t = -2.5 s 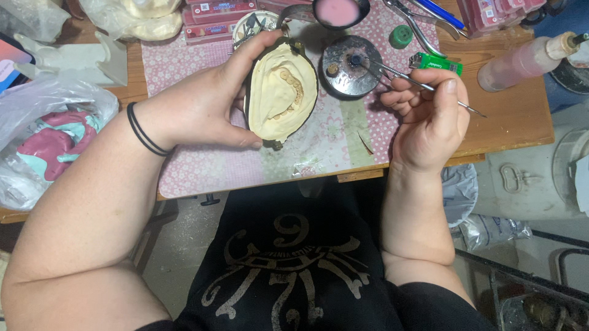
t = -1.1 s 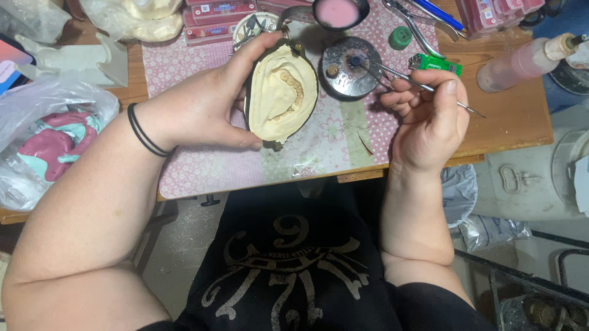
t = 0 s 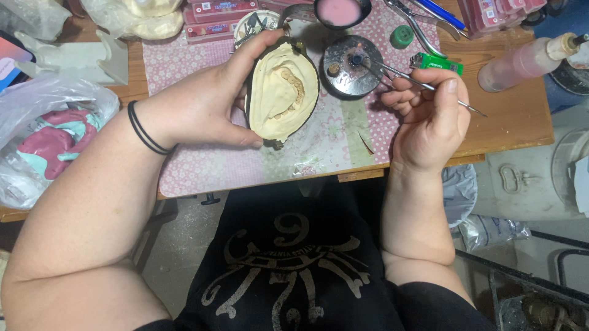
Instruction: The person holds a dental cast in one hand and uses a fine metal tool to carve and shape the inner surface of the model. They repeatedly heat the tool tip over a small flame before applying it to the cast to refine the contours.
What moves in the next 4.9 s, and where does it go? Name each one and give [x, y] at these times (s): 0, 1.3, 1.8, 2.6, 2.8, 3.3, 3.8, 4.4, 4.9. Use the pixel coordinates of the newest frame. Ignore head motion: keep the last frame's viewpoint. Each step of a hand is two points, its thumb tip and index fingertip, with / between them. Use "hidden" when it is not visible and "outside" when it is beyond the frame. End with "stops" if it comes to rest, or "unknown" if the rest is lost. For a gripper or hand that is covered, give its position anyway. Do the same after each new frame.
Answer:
thin double-ended metal carving tool: [423, 85] [423, 85] [421, 85] [344, 140] [343, 140] [336, 136] [332, 120] [333, 134] [337, 113]
right hand: [451, 81]/[420, 76] [450, 80]/[419, 77] [448, 81]/[416, 77] [358, 144]/[342, 137] [355, 143]/[339, 139] [332, 128]/[324, 133] [320, 106]/[313, 122] [328, 126]/[306, 126] [324, 103]/[309, 108]

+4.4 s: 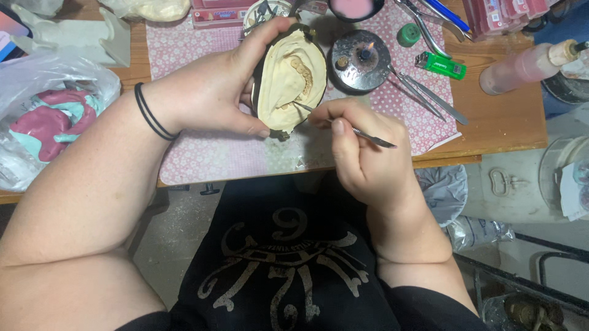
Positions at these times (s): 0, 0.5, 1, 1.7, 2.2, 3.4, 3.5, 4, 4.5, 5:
thin double-ended metal carving tool: [344, 126] [350, 105] [356, 113] [366, 120] [363, 116] [361, 110] [361, 110] [356, 128] [376, 131] [429, 84]
right hand: [340, 118]/[317, 118] [338, 94]/[320, 100] [345, 98]/[330, 107] [373, 114]/[346, 114] [368, 111]/[343, 110] [351, 99]/[334, 103] [351, 100]/[333, 105] [351, 124]/[328, 119] [373, 125]/[350, 129] [443, 75]/[423, 78]

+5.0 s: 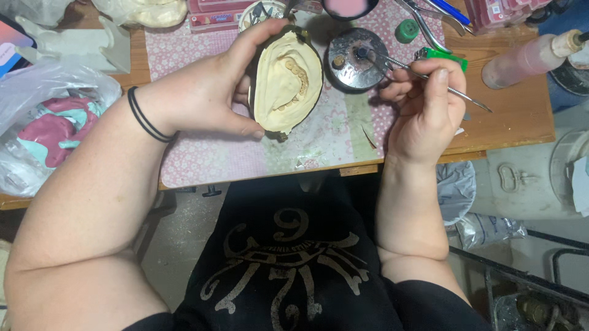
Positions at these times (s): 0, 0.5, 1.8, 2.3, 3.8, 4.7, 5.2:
left hand: [261, 136]/[282, 26] [265, 140]/[277, 33] [266, 134]/[270, 24] stops
right hand: [441, 69]/[421, 72] [450, 77]/[421, 70] [456, 74]/[425, 70] stops

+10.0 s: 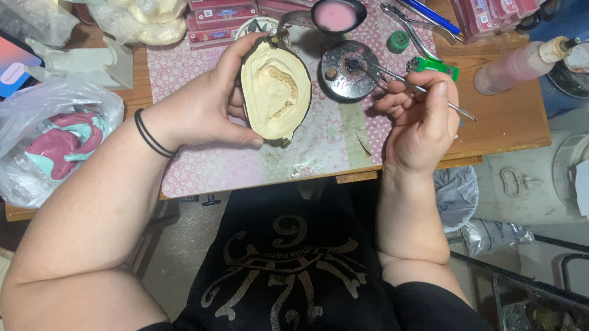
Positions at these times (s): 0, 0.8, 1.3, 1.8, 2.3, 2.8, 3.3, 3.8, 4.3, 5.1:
thin double-ended metal carving tool: [418, 88] [353, 140] [336, 140] [323, 152] [318, 133] [325, 133] [323, 133] [330, 128] [334, 134] [343, 130]
right hand: [443, 85]/[414, 80] [373, 142]/[356, 138] [346, 143]/[334, 137] [324, 155]/[317, 147] [304, 126]/[301, 134] [309, 123]/[299, 140] [313, 124]/[296, 124] [317, 117]/[305, 119] [325, 129]/[309, 123] [339, 126]/[315, 124]

